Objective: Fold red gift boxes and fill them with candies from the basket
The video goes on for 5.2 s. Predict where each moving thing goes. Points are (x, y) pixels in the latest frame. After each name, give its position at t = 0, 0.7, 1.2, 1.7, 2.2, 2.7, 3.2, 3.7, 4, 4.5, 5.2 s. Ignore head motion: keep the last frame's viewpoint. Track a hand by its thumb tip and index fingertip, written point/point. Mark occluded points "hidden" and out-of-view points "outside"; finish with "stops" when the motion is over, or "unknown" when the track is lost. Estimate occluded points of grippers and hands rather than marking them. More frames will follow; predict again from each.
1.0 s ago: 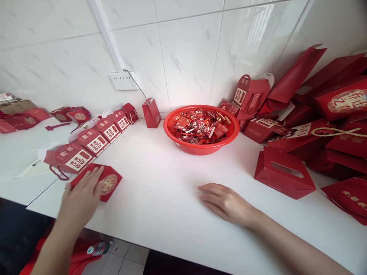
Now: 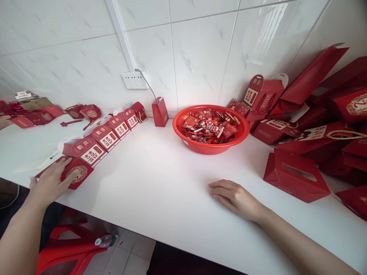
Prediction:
red gift box with clear window: (295, 176) (295, 176) (282, 165) (251, 171) (229, 179) (235, 175) (234, 178) (235, 179) (234, 177) (239, 178) (236, 184)
right hand: (219, 196)/(211, 196) (304, 161)/(286, 152) (288, 156)/(306, 154) (266, 166)/(262, 153) (242, 186)/(234, 159) (244, 180)/(245, 153) (245, 183)/(255, 158) (256, 180)/(259, 158) (253, 176)/(255, 157) (256, 172)/(254, 162) (251, 173)/(245, 173)

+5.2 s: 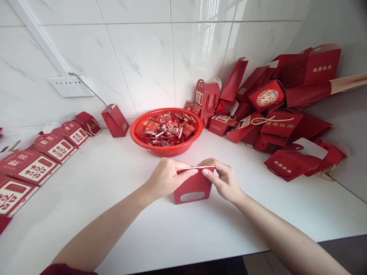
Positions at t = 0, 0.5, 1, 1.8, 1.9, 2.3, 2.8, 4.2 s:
red gift box with clear window: (193, 186) (193, 186) (193, 186) (174, 178) (176, 179) (178, 185) stops
left hand: (198, 171)/(194, 180) (190, 164)/(198, 174) (189, 177)/(204, 160) (161, 167)/(172, 163) (163, 173)/(177, 166) (168, 186)/(180, 178) (168, 196)/(178, 179) (160, 125)/(161, 125)
right hand: (203, 171)/(200, 172) (203, 173)/(201, 170) (198, 178)/(203, 155) (198, 175)/(196, 156) (201, 168)/(199, 152) (176, 127)/(172, 119) unknown

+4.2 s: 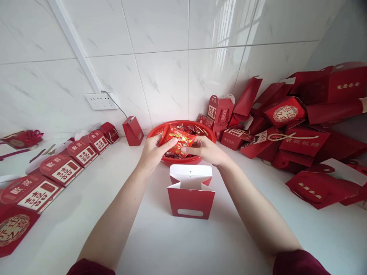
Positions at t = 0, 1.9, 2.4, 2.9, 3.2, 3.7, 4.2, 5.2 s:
orange-red snack packet: (179, 141) (172, 159) (174, 163) (175, 162) hidden hidden hidden hidden
right hand: (182, 149)/(178, 147) (186, 163)/(180, 164) (188, 172)/(182, 176) (189, 173)/(184, 177) (187, 177)/(181, 183) (187, 184)/(187, 197) (180, 183)/(183, 197) (182, 182)/(183, 193)

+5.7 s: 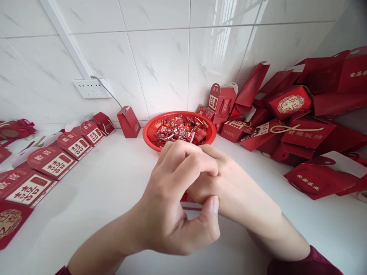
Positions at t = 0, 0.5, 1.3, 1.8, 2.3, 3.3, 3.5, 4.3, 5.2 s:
red gift box with clear window: (188, 202) (188, 202) (188, 202) (188, 202) (188, 202) (195, 193) (196, 191) (196, 176) (192, 171)
orange-red snack packet: hidden hidden hidden hidden (201, 128) (202, 160) (207, 146) (201, 156) hidden
left hand: (204, 197)/(216, 178) (216, 188)/(217, 177) (219, 192)/(218, 176) (205, 196)/(213, 177) (184, 156)/(183, 131) (186, 175)/(191, 163) (186, 170)/(191, 171) (173, 162)/(180, 171) (169, 162)/(182, 163)
right hand: (194, 175)/(196, 194) (194, 175)/(197, 194) (196, 177)/(197, 195) (196, 175)/(194, 191) (199, 137)/(196, 132) (212, 160)/(197, 151) (225, 152)/(220, 142) (217, 150)/(213, 159) (180, 187)/(198, 177)

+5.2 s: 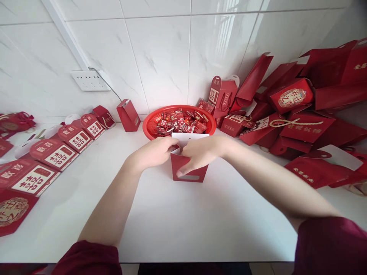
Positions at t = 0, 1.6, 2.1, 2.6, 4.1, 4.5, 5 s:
red gift box with clear window: (190, 163) (181, 171) (179, 161) (176, 165) (176, 169) (176, 168) (187, 165)
left hand: (168, 154)/(181, 155) (164, 145)/(172, 145) (164, 135)/(166, 137) (160, 145)/(166, 145) (167, 149)/(170, 148) (166, 152)/(169, 152) (168, 157)/(172, 157)
right hand: (178, 177)/(196, 168) (188, 121)/(188, 125) unknown

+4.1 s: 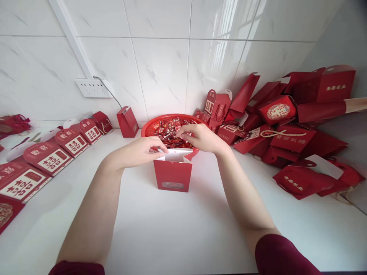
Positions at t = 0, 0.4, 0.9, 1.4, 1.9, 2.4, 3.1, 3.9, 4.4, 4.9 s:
red gift box with clear window: (173, 173) (173, 172) (183, 170) (181, 172) (180, 173) (181, 174) (184, 176) (177, 166) stops
dark red candy packet: hidden hidden hidden (193, 137) (191, 127) (204, 133) (225, 130) (179, 137) hidden hidden
left hand: (165, 154)/(168, 154) (164, 156)/(167, 157) (165, 162)/(170, 163) (167, 154)/(171, 163) (164, 155)/(167, 165) (177, 163)/(176, 165) (175, 178)/(175, 172) (171, 148)/(171, 153) (170, 156)/(173, 141) (168, 154)/(173, 138)
right hand: (185, 135)/(178, 140) (193, 129)/(191, 131) (189, 139)/(185, 137) (188, 129)/(186, 128) (183, 133)/(186, 139) (197, 139)/(191, 134) (217, 141)/(214, 126) (185, 138)/(179, 136) (181, 155)/(177, 137) (191, 150)/(184, 146)

